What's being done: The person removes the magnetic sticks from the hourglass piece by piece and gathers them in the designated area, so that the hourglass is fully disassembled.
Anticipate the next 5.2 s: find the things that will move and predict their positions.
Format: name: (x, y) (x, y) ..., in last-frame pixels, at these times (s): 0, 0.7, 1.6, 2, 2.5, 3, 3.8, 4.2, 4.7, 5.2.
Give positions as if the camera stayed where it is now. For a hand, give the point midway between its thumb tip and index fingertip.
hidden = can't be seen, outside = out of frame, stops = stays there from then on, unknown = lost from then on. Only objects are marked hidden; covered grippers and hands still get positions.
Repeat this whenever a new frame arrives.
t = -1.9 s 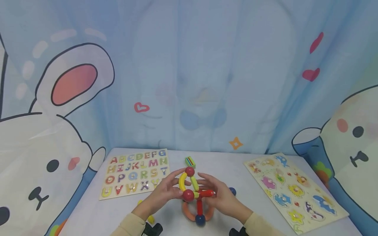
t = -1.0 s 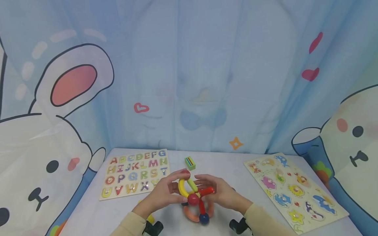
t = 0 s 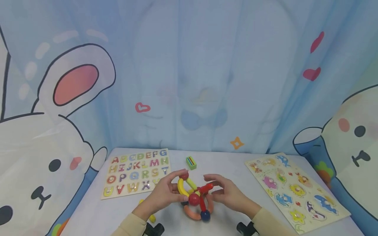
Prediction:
red magnetic ball: (194, 199) (196, 198) (196, 198) (198, 197) (201, 193) (218, 181) (243, 189) stops
right hand: (214, 184) (217, 187) (200, 196) (202, 195) (206, 191) (221, 180) (250, 188) (250, 187) (251, 188) (254, 186)

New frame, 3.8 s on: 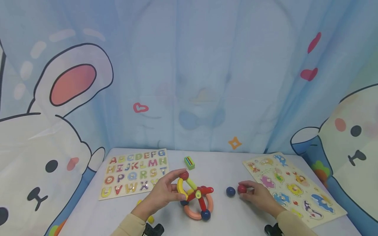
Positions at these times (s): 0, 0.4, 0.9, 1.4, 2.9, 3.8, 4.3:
curved yellow magnetic stick: (180, 187) (180, 187) (179, 189) (180, 189) (180, 190) (179, 190) (165, 198)
left hand: (197, 180) (197, 181) (197, 185) (197, 184) (197, 185) (195, 186) (180, 191)
right hand: (248, 187) (248, 187) (249, 187) (252, 186) (195, 175) stops

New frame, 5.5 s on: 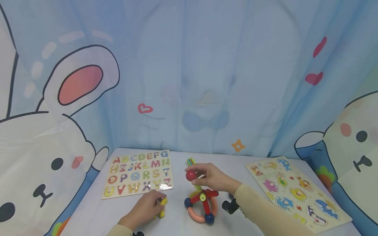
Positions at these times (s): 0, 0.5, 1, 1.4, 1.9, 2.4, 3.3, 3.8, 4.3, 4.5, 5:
red magnetic ball: (191, 175) (192, 174) (195, 173) (195, 171) (214, 166) (254, 186) (255, 194) stops
left hand: (178, 199) (201, 184) (210, 183) (212, 184) stops
right hand: (199, 175) (201, 174) (204, 172) (204, 171) (220, 165) (257, 183) (262, 192) stops

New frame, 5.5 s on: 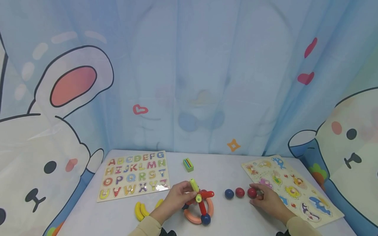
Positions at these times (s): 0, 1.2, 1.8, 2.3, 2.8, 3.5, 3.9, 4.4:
short red magnetic stick: (209, 194) (208, 194) (209, 192) (217, 193) (234, 210) (232, 213) stops
right hand: (259, 191) (219, 192) (213, 190) (224, 185) (241, 208) (241, 210) (223, 199) (208, 196)

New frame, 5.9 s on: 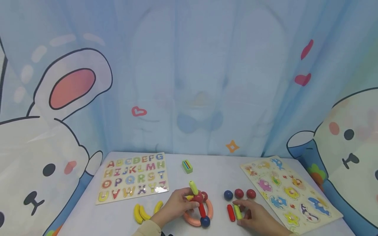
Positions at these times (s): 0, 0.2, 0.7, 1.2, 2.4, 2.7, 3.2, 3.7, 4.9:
short light green magnetic stick: (194, 187) (194, 187) (194, 187) (194, 187) (202, 183) (229, 194) (243, 213) (241, 212) hidden
right hand: (243, 210) (243, 209) (243, 200) (205, 185) (212, 177) (235, 191) (249, 211) (248, 211) (204, 198)

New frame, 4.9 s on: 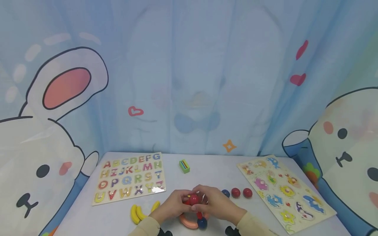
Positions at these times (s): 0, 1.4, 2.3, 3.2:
red magnetic ball: (194, 199) (237, 189) (256, 193) (255, 193)
right hand: (201, 198) (242, 184) (263, 190) (264, 190)

